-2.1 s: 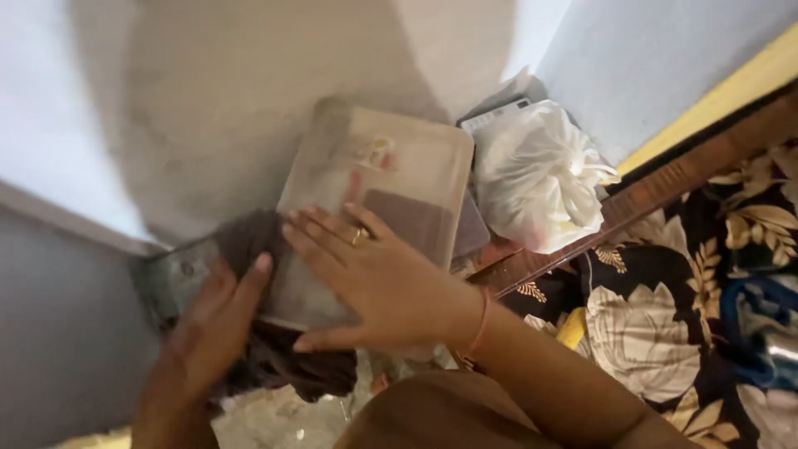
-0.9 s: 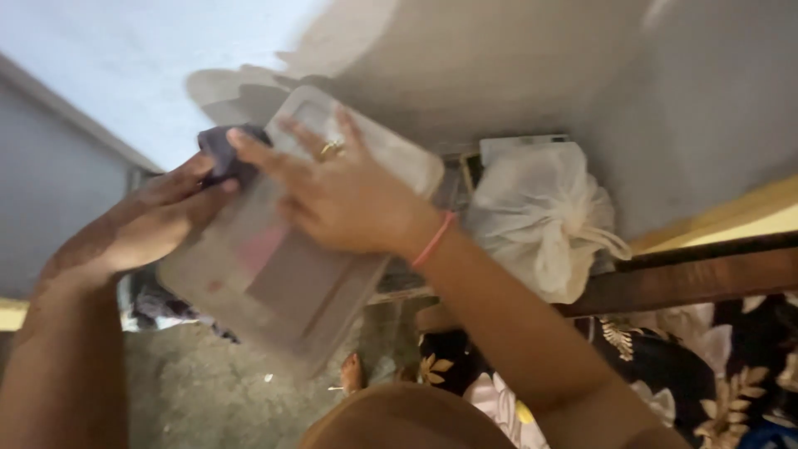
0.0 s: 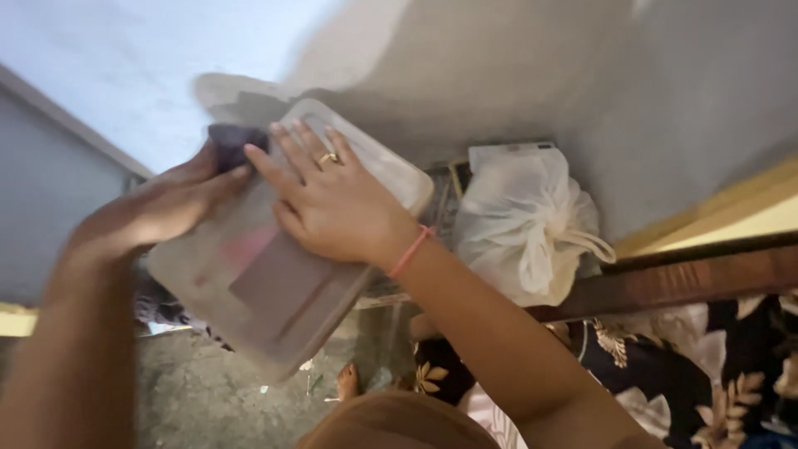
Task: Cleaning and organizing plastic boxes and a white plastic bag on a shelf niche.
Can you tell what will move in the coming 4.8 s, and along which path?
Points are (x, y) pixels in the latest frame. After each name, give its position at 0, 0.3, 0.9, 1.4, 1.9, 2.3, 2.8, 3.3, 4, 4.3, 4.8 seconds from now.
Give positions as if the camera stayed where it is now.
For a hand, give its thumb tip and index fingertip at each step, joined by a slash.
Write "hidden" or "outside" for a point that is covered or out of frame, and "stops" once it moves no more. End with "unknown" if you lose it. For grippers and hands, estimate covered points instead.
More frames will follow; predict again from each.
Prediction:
dark purple cloth: (234, 147) (219, 170) (234, 263) (212, 302) (225, 323) (212, 314) (258, 363) (267, 361) (271, 343) (278, 333) (261, 322)
translucent lidded plastic box: (289, 239) (293, 236) (338, 215) (329, 222) (347, 231) (348, 226) (352, 223) (361, 217) stops
left hand: (247, 169)/(225, 135) (230, 186)/(219, 154) (201, 174)/(193, 164) (273, 309)/(268, 281) (292, 343)/(299, 304) (258, 296)/(282, 292) (288, 274)/(263, 281) (317, 286)/(279, 286) (301, 248)/(267, 248) (295, 271)/(275, 276) (277, 226)/(248, 235)
right hand: (280, 203)/(254, 143) (269, 210)/(257, 139) (240, 220)/(231, 166) (220, 222)/(235, 180) (214, 227)/(234, 214) (211, 211)/(230, 201) (217, 175)/(219, 183) (225, 131)/(213, 143) (229, 146)/(218, 137) (220, 147)/(219, 156) (220, 148)/(217, 151)

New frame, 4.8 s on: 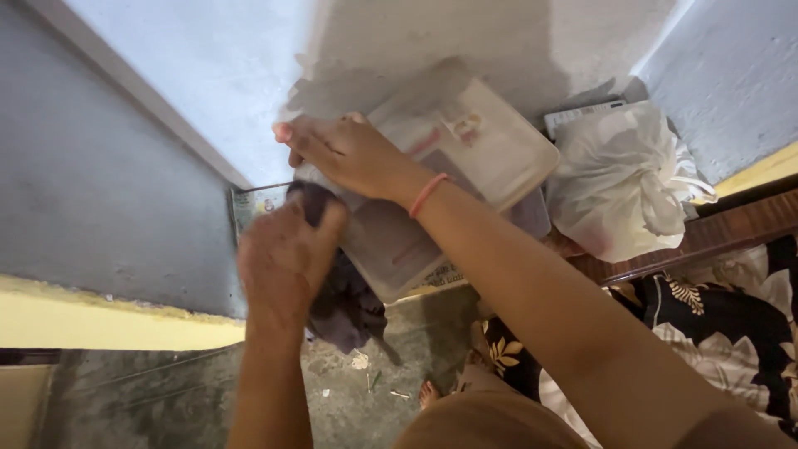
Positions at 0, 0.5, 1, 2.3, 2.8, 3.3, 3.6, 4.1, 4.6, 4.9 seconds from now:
dark purple cloth: (339, 299) (349, 298) (324, 242) (400, 308) (488, 165) (410, 272) (401, 271) (400, 289) (392, 287) (463, 302)
translucent lidded plastic box: (421, 183) (424, 186) (424, 172) (401, 189) (406, 182) (397, 199) (402, 207) (429, 210) (455, 172) (476, 160)
left hand: (343, 209)/(317, 221) (363, 206)/(325, 220) (393, 269)/(362, 270) (505, 197)/(475, 209) (504, 191)/(479, 183) (442, 111)/(422, 101) (425, 121)/(402, 114) (386, 149)/(365, 148) (351, 168)/(332, 186) (418, 258)/(417, 243)
right hand: (290, 137)/(281, 145) (294, 133)/(290, 151) (336, 155)/(330, 142) (457, 88)/(411, 103) (509, 48)/(426, 74) (462, 114)/(453, 70) (454, 148)/(440, 103) (413, 176)/(394, 131) (412, 167)/(392, 126) (410, 180)/(385, 149)

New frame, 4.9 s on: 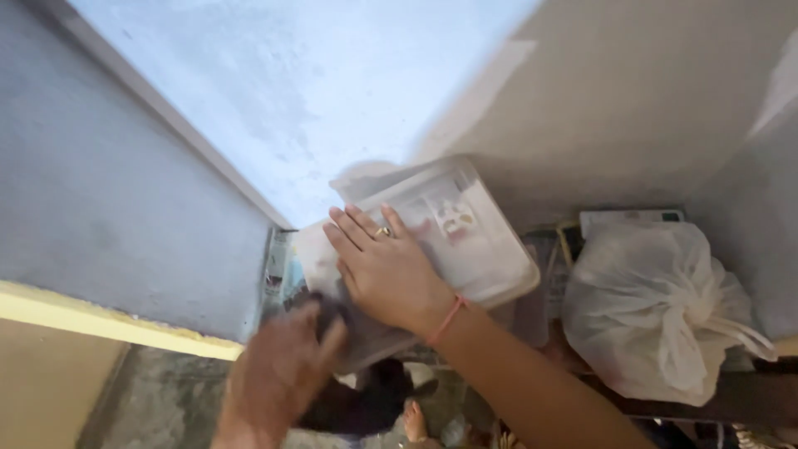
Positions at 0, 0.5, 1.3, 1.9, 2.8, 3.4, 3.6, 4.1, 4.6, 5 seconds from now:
dark purple cloth: (355, 399) (299, 353) (322, 330) (245, 340) (396, 425) (389, 371) (403, 333) (399, 310) (319, 348) (324, 360)
translucent lidded plastic box: (415, 259) (404, 265) (404, 257) (363, 276) (366, 292) (362, 256) (368, 246) (384, 254) (392, 252) (406, 244)
left hand: (327, 340)/(333, 324) (306, 239)/(288, 247) (340, 327)/(320, 331) (368, 342)/(341, 345) (460, 314)/(433, 321) (478, 271)/(460, 260) (474, 227)/(470, 217) (423, 162)/(421, 155) (303, 221)/(296, 221) (317, 265)/(300, 282)
right hand: (341, 263)/(330, 228) (329, 258)/(322, 222) (339, 250)/(330, 210) (362, 245)/(353, 224) (426, 213)/(387, 210) (581, 182)/(524, 138) (533, 175)/(481, 145) (409, 221)/(425, 161) (366, 247)/(372, 203) (344, 244)/(340, 209)

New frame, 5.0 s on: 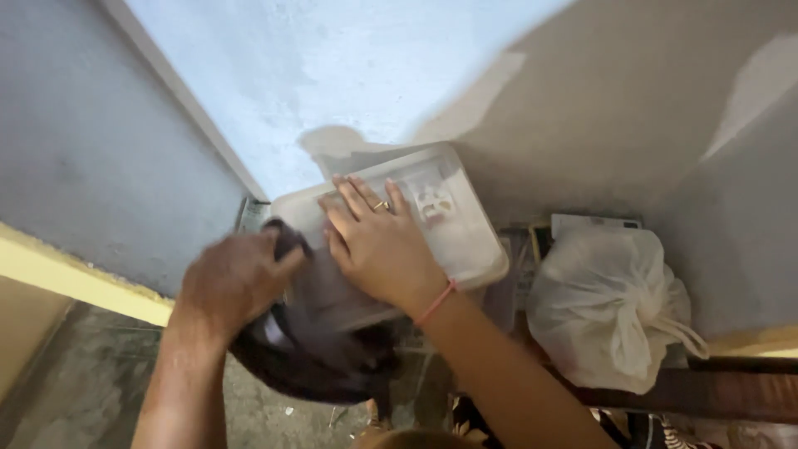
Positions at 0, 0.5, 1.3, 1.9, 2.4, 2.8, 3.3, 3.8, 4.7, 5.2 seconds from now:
dark purple cloth: (299, 343) (279, 326) (353, 308) (463, 252) (399, 329) (379, 311) (287, 332) (273, 367) (388, 361) (391, 308)
translucent lidded plastic box: (389, 237) (384, 241) (389, 243) (368, 263) (373, 250) (356, 250) (340, 248) (344, 249) (353, 248) (336, 250)
left hand: (299, 251)/(278, 266) (292, 208)/(268, 220) (374, 317)/(351, 321) (474, 287)/(459, 286) (463, 209)/(455, 202) (401, 170)/(393, 167) (271, 216)/(259, 220) (258, 278)/(235, 318) (451, 275)/(447, 278) (422, 201)/(419, 197)
right hand: (330, 232)/(327, 198) (325, 235)/(323, 199) (337, 233)/(326, 207) (498, 166)/(461, 132) (518, 176)/(474, 139) (385, 217)/(406, 148) (338, 254)/(351, 193) (338, 255)/(356, 188) (486, 158)/(434, 145) (410, 197)/(410, 152)

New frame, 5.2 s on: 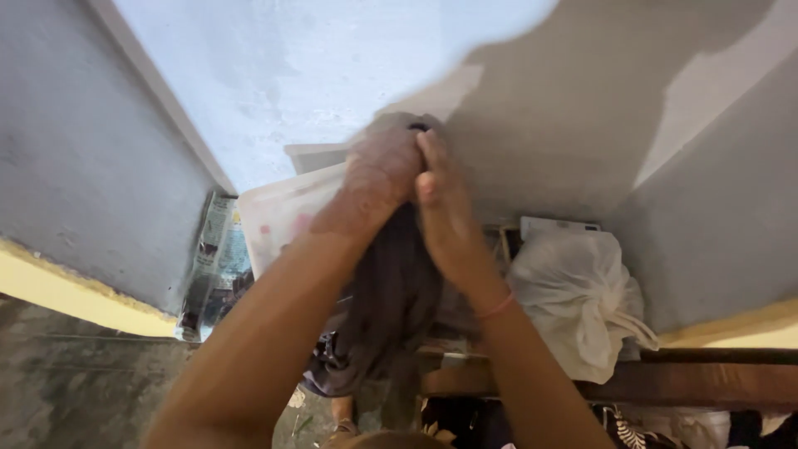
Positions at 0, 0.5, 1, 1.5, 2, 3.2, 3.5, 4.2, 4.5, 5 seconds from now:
dark purple cloth: (387, 293) (277, 316) (265, 304) (262, 295) (259, 308) (250, 306) (249, 306) (266, 307) (259, 306) (338, 307)
translucent lidded plastic box: (343, 231) (340, 236) (367, 241) (362, 259) (361, 255) (367, 248) (370, 249) (370, 253) (366, 253) (373, 245)
left hand: (426, 188)/(421, 184) (261, 194)/(244, 196) (277, 302)/(262, 296) (270, 240)/(255, 230) (270, 249)/(265, 226) (281, 321)/(287, 301) (284, 328)/(286, 307) (335, 351)/(320, 340) (347, 338)/(324, 335) (350, 327)/(349, 300)
right hand: (425, 181)/(425, 137) (364, 209)/(376, 163) (305, 237)/(308, 201) (293, 251)/(288, 214) (297, 248)/(292, 204) (302, 235)/(302, 189) (316, 233)/(310, 187) (388, 195)/(366, 172) (399, 200)/(377, 182) (432, 210)/(419, 193)

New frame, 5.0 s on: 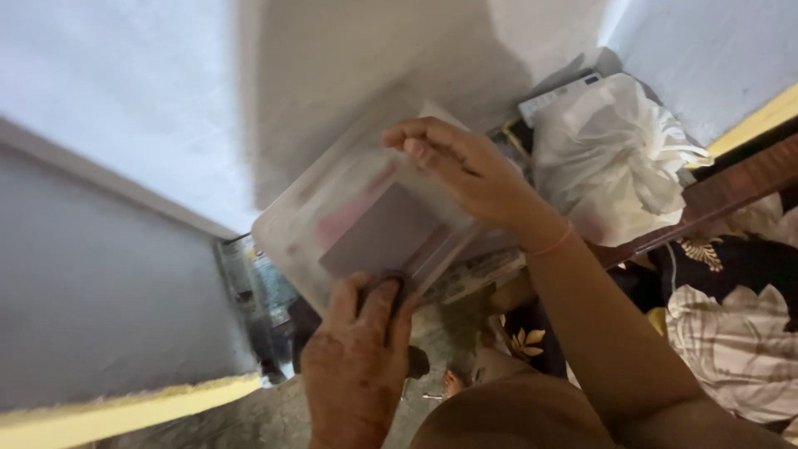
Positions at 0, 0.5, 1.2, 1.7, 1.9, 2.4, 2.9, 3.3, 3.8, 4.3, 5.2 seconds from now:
dark purple cloth: (387, 293) (446, 248) (445, 217) (403, 301) (392, 304) (350, 335) (343, 372) (359, 364) (343, 360) (375, 308) (368, 261)
translucent lidded plastic box: (380, 218) (365, 244) (358, 235) (355, 243) (355, 236) (355, 228) (333, 237) (332, 236) (335, 234) (346, 240) (342, 240)
left hand: (409, 304)/(392, 281) (454, 277)/(460, 254) (460, 244)/(461, 213) (372, 163)/(373, 141) (363, 147)/(367, 130) (249, 239)/(237, 223) (268, 293)/(248, 284) (354, 353)/(336, 329) (336, 362)/(319, 335) (376, 298)/(366, 274) (395, 281)/(381, 270)
right hand: (411, 149)/(389, 142) (479, 119)/(421, 121) (543, 125)/(490, 108) (413, 179)/(395, 136) (387, 213)/(371, 136) (353, 226)/(352, 159) (372, 302)/(344, 176) (370, 302)/(343, 180) (360, 263)/(351, 172) (389, 218)/(355, 184) (386, 224)/(351, 182)

